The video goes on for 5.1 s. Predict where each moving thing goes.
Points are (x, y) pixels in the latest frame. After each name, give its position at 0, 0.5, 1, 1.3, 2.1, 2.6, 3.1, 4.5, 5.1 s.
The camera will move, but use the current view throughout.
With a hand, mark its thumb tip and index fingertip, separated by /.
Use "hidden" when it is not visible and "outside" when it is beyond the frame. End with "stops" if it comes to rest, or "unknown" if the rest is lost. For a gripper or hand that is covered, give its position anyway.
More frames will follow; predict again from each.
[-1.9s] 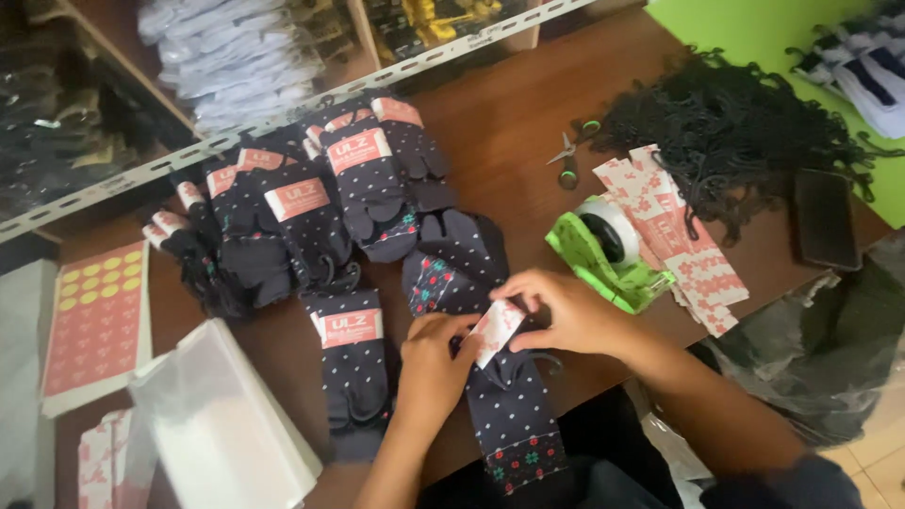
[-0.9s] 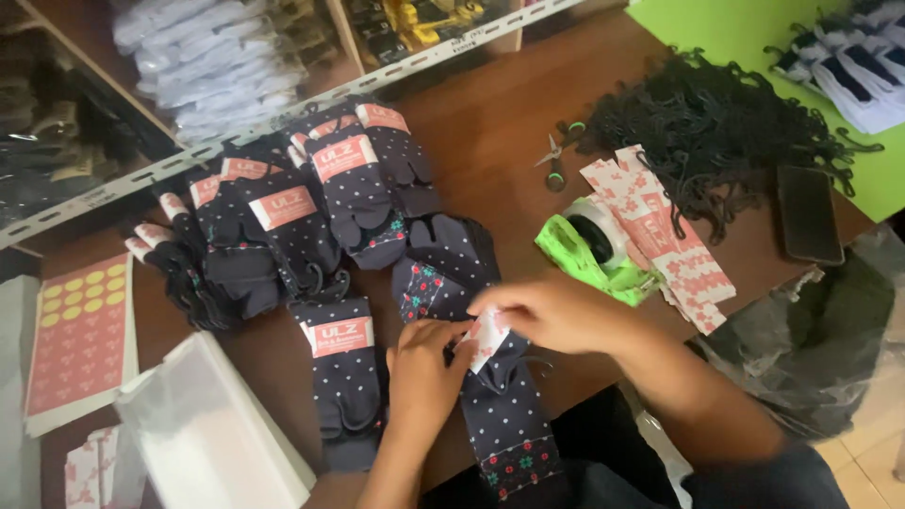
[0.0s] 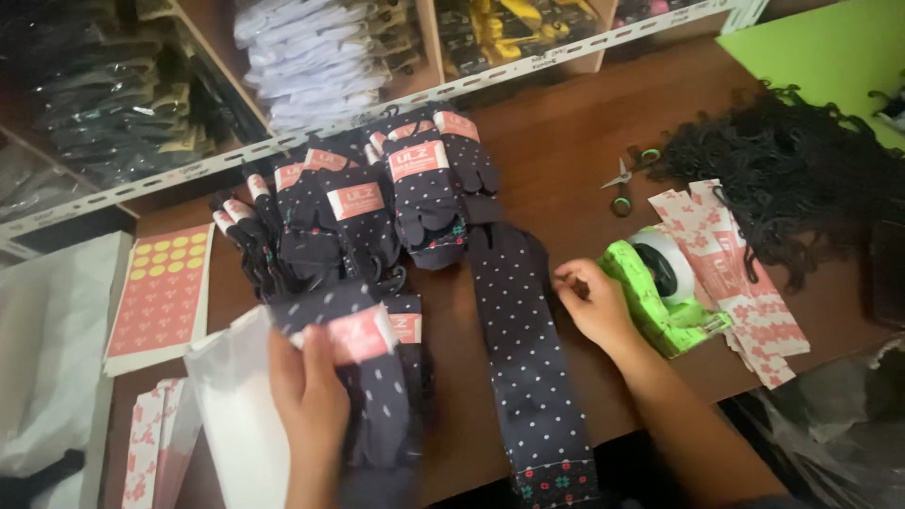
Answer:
dark polka-dot sock pair: (529, 361) (533, 330) (535, 394) (531, 395) (544, 394) (546, 391) (557, 403) (550, 397) (547, 395)
pink paper label band: hidden hidden hidden hidden hidden hidden hidden (726, 262) (540, 356)
black plastic hanger hook: hidden hidden hidden hidden (799, 235) (769, 259) (505, 335) (529, 309) (530, 308)
left hand: (312, 335)/(301, 304) (521, 351)/(551, 332) (531, 364)/(536, 347) (527, 380)/(527, 346) (537, 385)/(489, 331) (541, 385)/(497, 318) (548, 390)/(539, 354) (513, 370)/(486, 316) (518, 354)/(486, 321)
right hand: (556, 282)/(558, 274) (505, 238)/(506, 231) (706, 341)/(690, 336) (774, 261)/(774, 241) (784, 244)/(790, 224) (784, 279)/(766, 241) (503, 318)/(478, 327) (729, 287)/(749, 289) (556, 347)/(549, 316)

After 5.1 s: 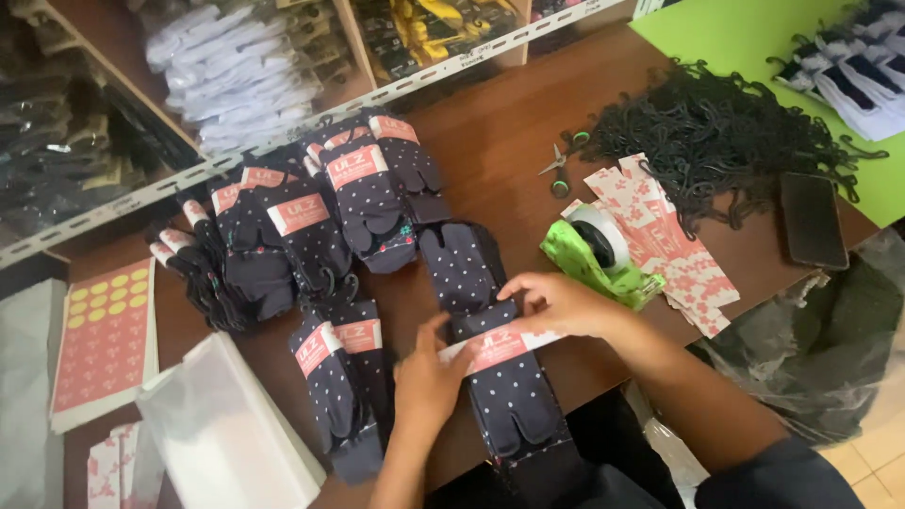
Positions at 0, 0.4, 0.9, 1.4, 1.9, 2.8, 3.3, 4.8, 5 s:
dark polka-dot sock pair: (509, 382) (510, 341) (471, 313) (475, 314) (472, 311) (367, 412) (327, 388) (327, 402) (327, 402)
dark polka-dot sock pair: hidden hidden hidden hidden hidden (471, 348) (479, 350) (507, 386) (504, 397)
pink paper label band: (498, 345) (585, 317) (502, 336) (501, 341) (500, 339) (388, 362) (315, 347) (306, 353) (306, 353)
black plastic hanger hook: (481, 300) (534, 386) hidden hidden hidden hidden hidden hidden hidden
black plastic hanger hook: hidden hidden hidden hidden hidden hidden hidden (626, 189) (442, 287)
left hand: (476, 346)/(442, 319) (453, 351)/(458, 337) (467, 387)/(488, 366) (486, 350)/(493, 329) (484, 349)/(489, 327) (382, 408)/(342, 374) (345, 355)/(292, 327) (518, 391)/(444, 341) (522, 398)/(474, 341)
right hand: (511, 334)/(502, 306) (533, 316)/(549, 314) (511, 350)/(499, 341) (564, 316)/(583, 285) (657, 313)/(648, 319) (523, 284)/(522, 281) (451, 235)/(455, 224) (597, 203)/(587, 181) (443, 302)/(437, 273)

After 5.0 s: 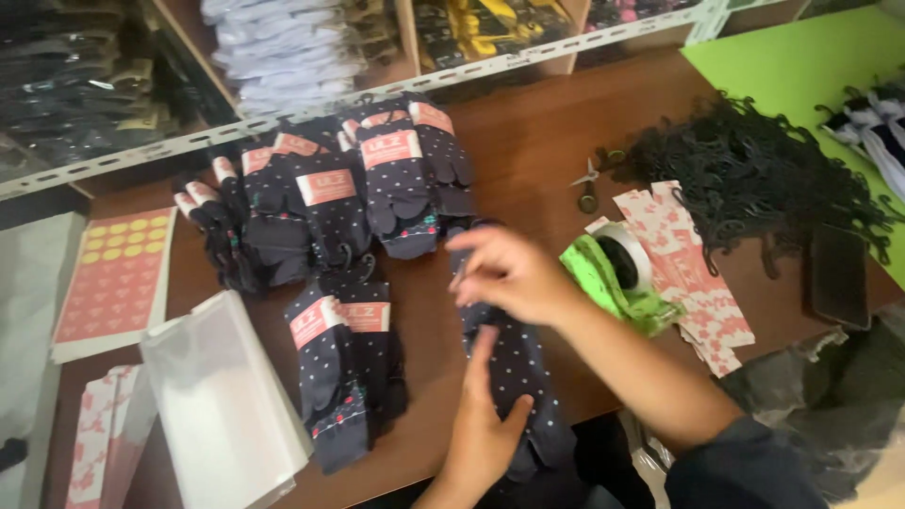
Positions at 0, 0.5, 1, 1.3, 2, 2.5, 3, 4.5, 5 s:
dark polka-dot sock pair: (522, 392) (517, 389) (528, 390) (534, 385) (535, 386) (545, 347) (494, 316) (488, 313) (456, 339)
pink paper label band: hidden hidden (679, 267) (683, 283) (513, 349) (530, 335) (548, 321) (512, 354) (455, 309)
black plastic hanger hook: (467, 276) (491, 313) (516, 299) (516, 299) (516, 299) hidden hidden hidden hidden
left hand: (527, 399)/(487, 335) (521, 404)/(500, 341) (485, 345)/(456, 318) (498, 338)/(473, 310) (524, 408)/(522, 371) (491, 359)/(495, 339) (489, 401)/(509, 382) (501, 354)/(508, 338) (418, 360)/(425, 307)
right hand: (465, 291)/(463, 261) (507, 294)/(490, 308) (673, 285)/(702, 290) (686, 308)/(690, 286) (556, 337)/(531, 308) (564, 340)/(572, 325) (551, 336)/(557, 312) (537, 347)/(514, 328) (483, 234)/(483, 216)

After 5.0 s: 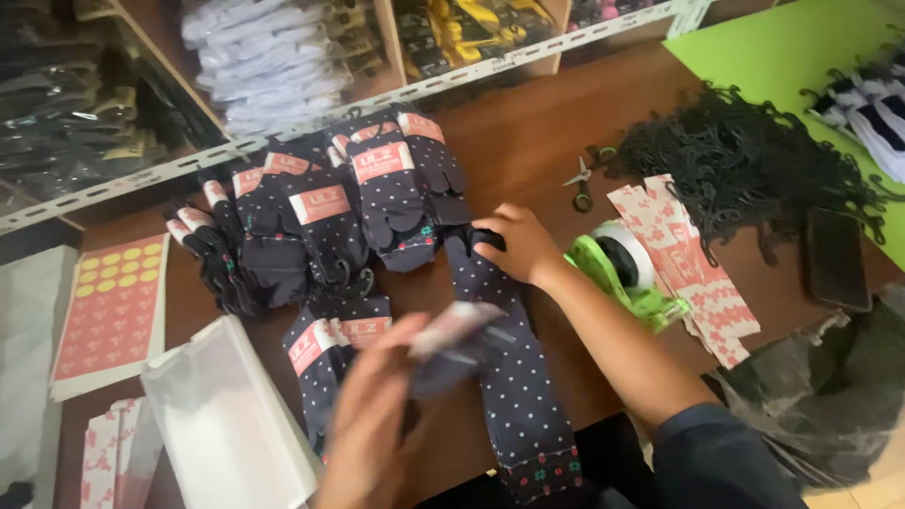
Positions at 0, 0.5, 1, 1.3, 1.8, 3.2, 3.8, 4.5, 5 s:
dark polka-dot sock pair: (455, 356) (333, 348) (383, 373) stops
dark polka-dot sock pair: (519, 375) (503, 357) (501, 332) (506, 343) (508, 342) (519, 393) (520, 395) (529, 391) (523, 396)
pink paper label band: (452, 325) (325, 324) (334, 325) stops
black plastic hanger hook: hidden hidden hidden hidden hidden (676, 207) (497, 320) (500, 309) (500, 309)
left hand: (418, 384)/(421, 328) (407, 372)/(375, 344) (509, 361)/(535, 347) (476, 338)/(522, 339) (462, 328)/(520, 334) (514, 381)/(479, 347) (514, 386)/(499, 342) (559, 401)/(511, 335) (498, 393)/(466, 329)
right hand: (476, 246)/(475, 227) (478, 244)/(479, 237) (480, 234)/(483, 229) (478, 244)/(474, 230) (504, 234)/(511, 227) (679, 233)/(667, 232) (515, 297)/(496, 314) (689, 285)/(695, 282) (694, 287)/(700, 275)

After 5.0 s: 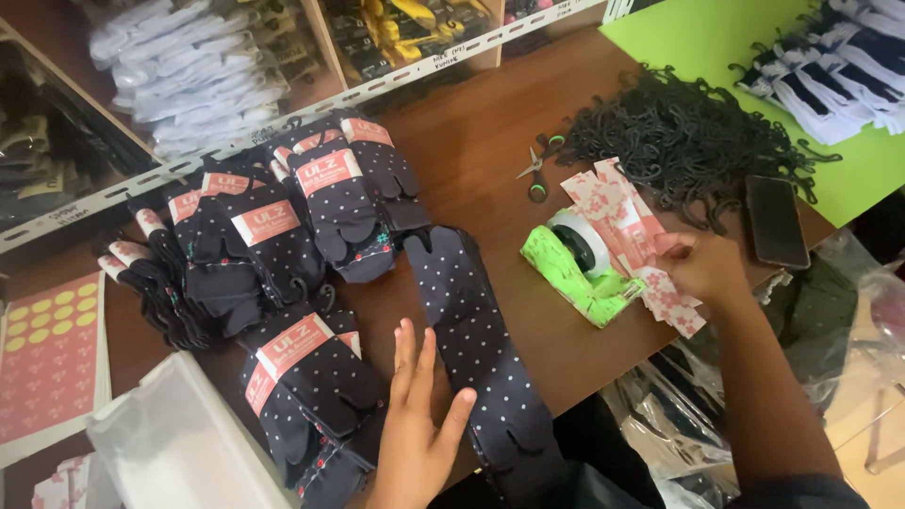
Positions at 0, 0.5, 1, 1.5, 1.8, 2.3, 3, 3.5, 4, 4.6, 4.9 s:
dark polka-dot sock pair: (492, 389) (492, 389) (492, 389) (495, 390) (503, 363) (458, 321) (453, 318) (450, 320) (450, 316) (305, 435) (269, 421)
pink paper label band: (639, 238) (640, 238) (595, 237) (484, 353) (569, 335) (496, 347) (485, 354) (483, 353) (482, 356) (264, 402) (222, 383)
left hand: (468, 392)/(429, 331) (434, 384)/(418, 337) (377, 383)/(362, 345) (459, 363)/(434, 347) (455, 390)/(441, 376) (461, 402)/(481, 386) (464, 371)/(481, 360) (463, 394)/(495, 370) (469, 398)/(495, 368) (188, 446)/(152, 418) (403, 356)/(458, 346)
right hand: (649, 260)/(654, 248) (655, 254)/(654, 253) (614, 264)/(607, 255) (504, 344)/(494, 317) (517, 361)/(531, 328) (517, 336)/(511, 323) (548, 329)/(557, 304) (639, 299)/(638, 301) (493, 351)/(485, 327) (433, 238)/(431, 225) (467, 220)/(457, 214)

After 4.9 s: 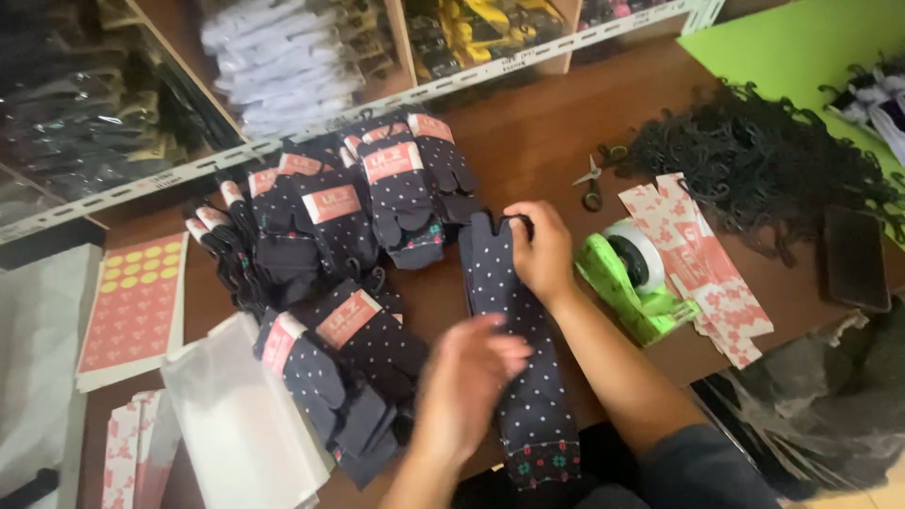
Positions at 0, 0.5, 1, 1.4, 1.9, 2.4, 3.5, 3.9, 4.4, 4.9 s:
dark polka-dot sock pair: (523, 346) (526, 389) (528, 395) (530, 399) (527, 400) (532, 386) (527, 398) (488, 314) (489, 330) (489, 335)
pink paper label band: hidden hidden hidden (688, 263) (688, 263) (684, 216) (525, 368) (521, 364) stops
black plastic hanger hook: hidden hidden (704, 177) (485, 325) (510, 309) (510, 309) (513, 321) hidden hidden hidden
left hand: (445, 341)/(496, 341) (514, 375)/(519, 343) (525, 390)/(490, 347) (526, 397)/(519, 362) (507, 397)/(502, 353) (539, 388)/(502, 322) (493, 365)/(477, 349) (494, 384)/(498, 370) (493, 378)/(496, 378) (500, 375)/(506, 354)
right hand: (518, 221)/(508, 214) (688, 317)/(675, 325) (707, 206)/(708, 168) (481, 330)/(468, 321) (696, 255)/(700, 244) (710, 268)/(707, 264) (544, 360)/(547, 342) (546, 330)/(533, 333) (525, 375)/(520, 366) (665, 320)/(644, 287)

